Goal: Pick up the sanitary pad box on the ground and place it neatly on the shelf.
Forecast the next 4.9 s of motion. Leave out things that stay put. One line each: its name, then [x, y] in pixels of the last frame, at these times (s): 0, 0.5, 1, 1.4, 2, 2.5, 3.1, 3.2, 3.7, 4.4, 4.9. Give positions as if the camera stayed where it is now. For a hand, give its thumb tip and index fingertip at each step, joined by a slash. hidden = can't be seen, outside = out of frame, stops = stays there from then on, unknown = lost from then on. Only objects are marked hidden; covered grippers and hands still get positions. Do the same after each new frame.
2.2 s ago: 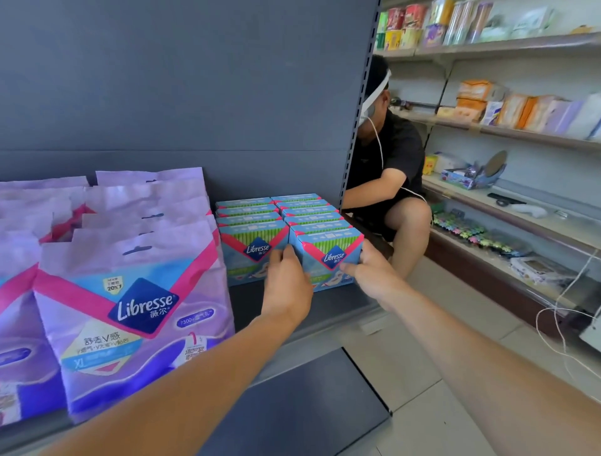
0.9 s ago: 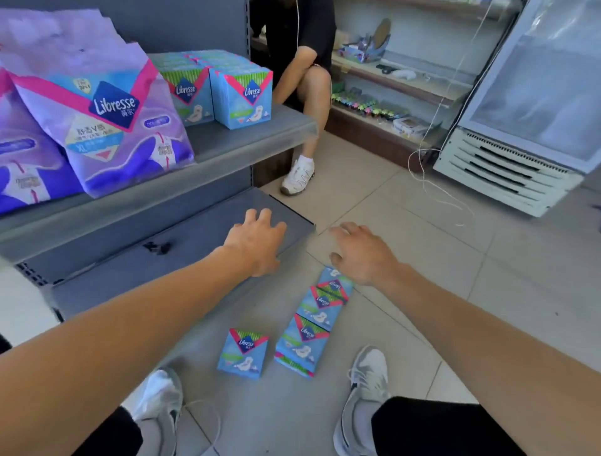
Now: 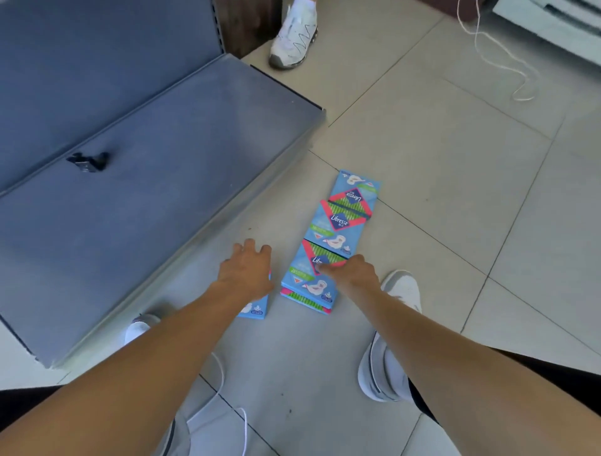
blue Libresse pad box: [254, 303] [248, 289] [246, 289] [263, 291] [225, 218] hidden hidden hidden hidden hidden hidden
blue Libresse pad box: [315, 274] [320, 274] [327, 281] [317, 280] [312, 207] outside hidden hidden outside outside outside
left hand: [271, 281]/[264, 252] [252, 299]/[241, 272] [253, 300]/[217, 272] [256, 293]/[240, 283] [225, 211]/[212, 205] unknown
right hand: [316, 265]/[345, 267] [308, 273]/[329, 277] [330, 284]/[342, 286] [325, 283]/[331, 280] [327, 222]/[331, 210] outside unknown

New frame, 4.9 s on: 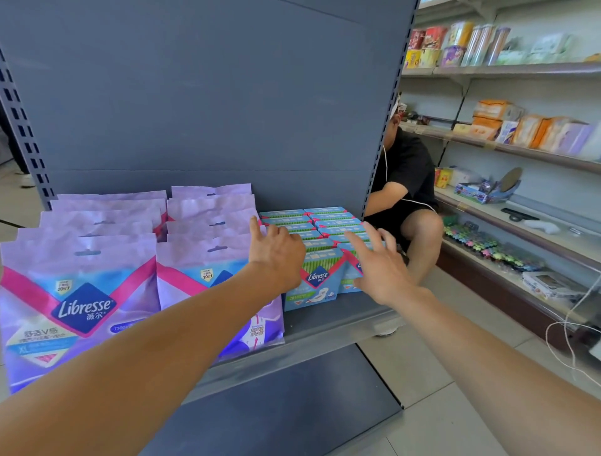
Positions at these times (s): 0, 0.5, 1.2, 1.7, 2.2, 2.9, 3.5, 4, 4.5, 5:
left hand: [288, 269]/[286, 245] [301, 265]/[296, 234] [305, 264]/[301, 241] [334, 359]/[334, 319] outside outside outside outside outside outside
right hand: [355, 278]/[349, 230] [355, 277]/[354, 233] [353, 272]/[351, 233] [376, 371]/[377, 324] outside outside outside outside outside outside

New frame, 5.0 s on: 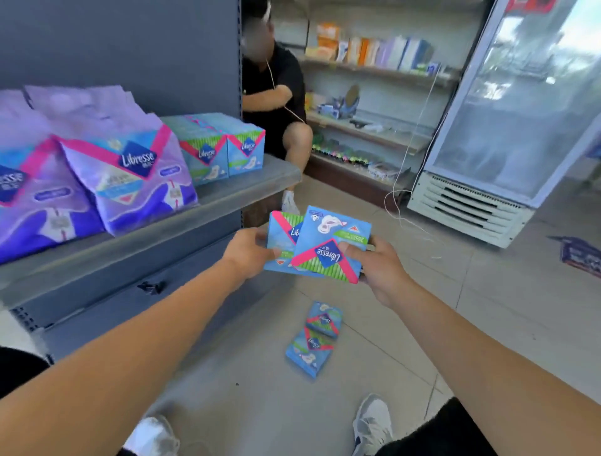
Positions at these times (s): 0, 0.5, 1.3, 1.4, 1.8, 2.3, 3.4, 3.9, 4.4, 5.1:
blue Libresse pad box: [330, 244] [260, 173] [230, 161] [227, 163] [224, 168] [221, 170] [220, 175] stops
blue Libresse pad box: [286, 243] [219, 130] [215, 133] [214, 134] [204, 139] [204, 139] [209, 147] [209, 147] hidden hidden
left hand: [279, 253]/[274, 245] [214, 190]/[218, 143] [205, 164]/[195, 158] [201, 166]/[192, 155] [193, 171]/[192, 138] [196, 173]/[193, 155] [253, 253]/[251, 220] [287, 289]/[288, 262] [305, 336]/[305, 311] [332, 323]/[315, 296]
right hand: [339, 247]/[345, 241] [270, 172]/[278, 161] [233, 160]/[237, 143] [229, 161]/[236, 143] [227, 167]/[222, 135] [225, 173]/[224, 135] [308, 256]/[312, 238] [334, 300]/[339, 284] [322, 347]/[335, 343] [305, 361]/[324, 349]

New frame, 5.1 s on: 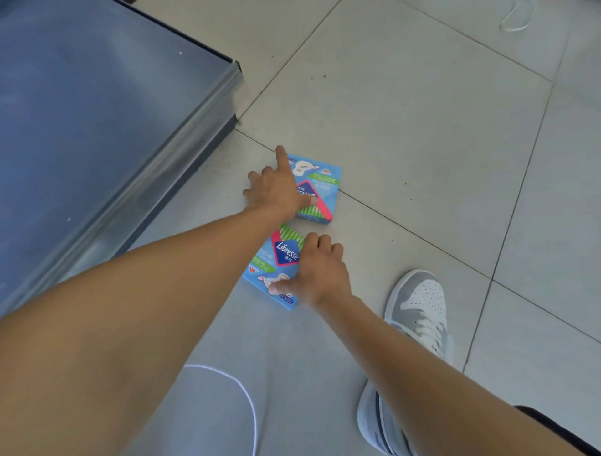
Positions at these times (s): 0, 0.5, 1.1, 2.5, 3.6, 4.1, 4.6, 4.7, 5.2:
blue Libresse pad box: [279, 265] [274, 261] [306, 257] hidden hidden hidden hidden hidden hidden
blue Libresse pad box: [311, 189] [306, 190] [249, 238] hidden hidden hidden hidden hidden hidden
left hand: [318, 199]/[278, 145] [302, 198]/[287, 157] [244, 237]/[248, 185] unknown
right hand: [269, 287]/[304, 253] [272, 281]/[287, 228] [342, 240]/[335, 197] unknown

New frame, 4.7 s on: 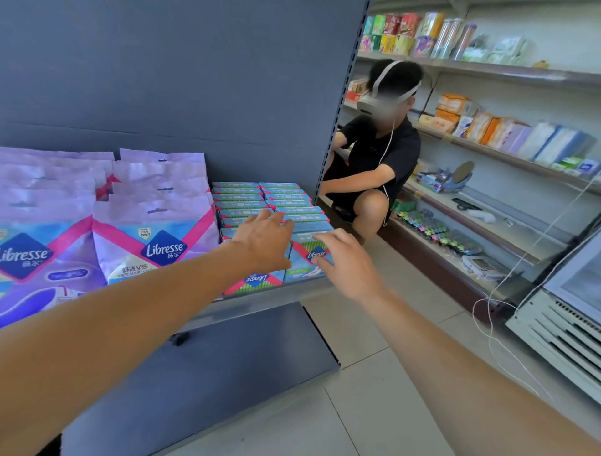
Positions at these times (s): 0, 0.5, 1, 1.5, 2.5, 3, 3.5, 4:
blue Libresse pad box: [254, 273] [255, 264] [256, 256] [260, 248] [266, 233] [261, 247] [261, 264] [267, 263]
left hand: [292, 262]/[289, 223] [238, 261]/[239, 241] [234, 240]/[238, 227] [218, 243]/[219, 221] [233, 242]/[252, 189] [243, 244]/[248, 213] [231, 262]/[233, 245] [239, 259]/[254, 227]
right hand: [313, 257]/[315, 233] [259, 260]/[258, 230] [267, 246]/[266, 221] [269, 245]/[276, 222] [276, 248]/[288, 236] [274, 244]/[274, 215] [291, 262]/[293, 225] [301, 263]/[304, 225]

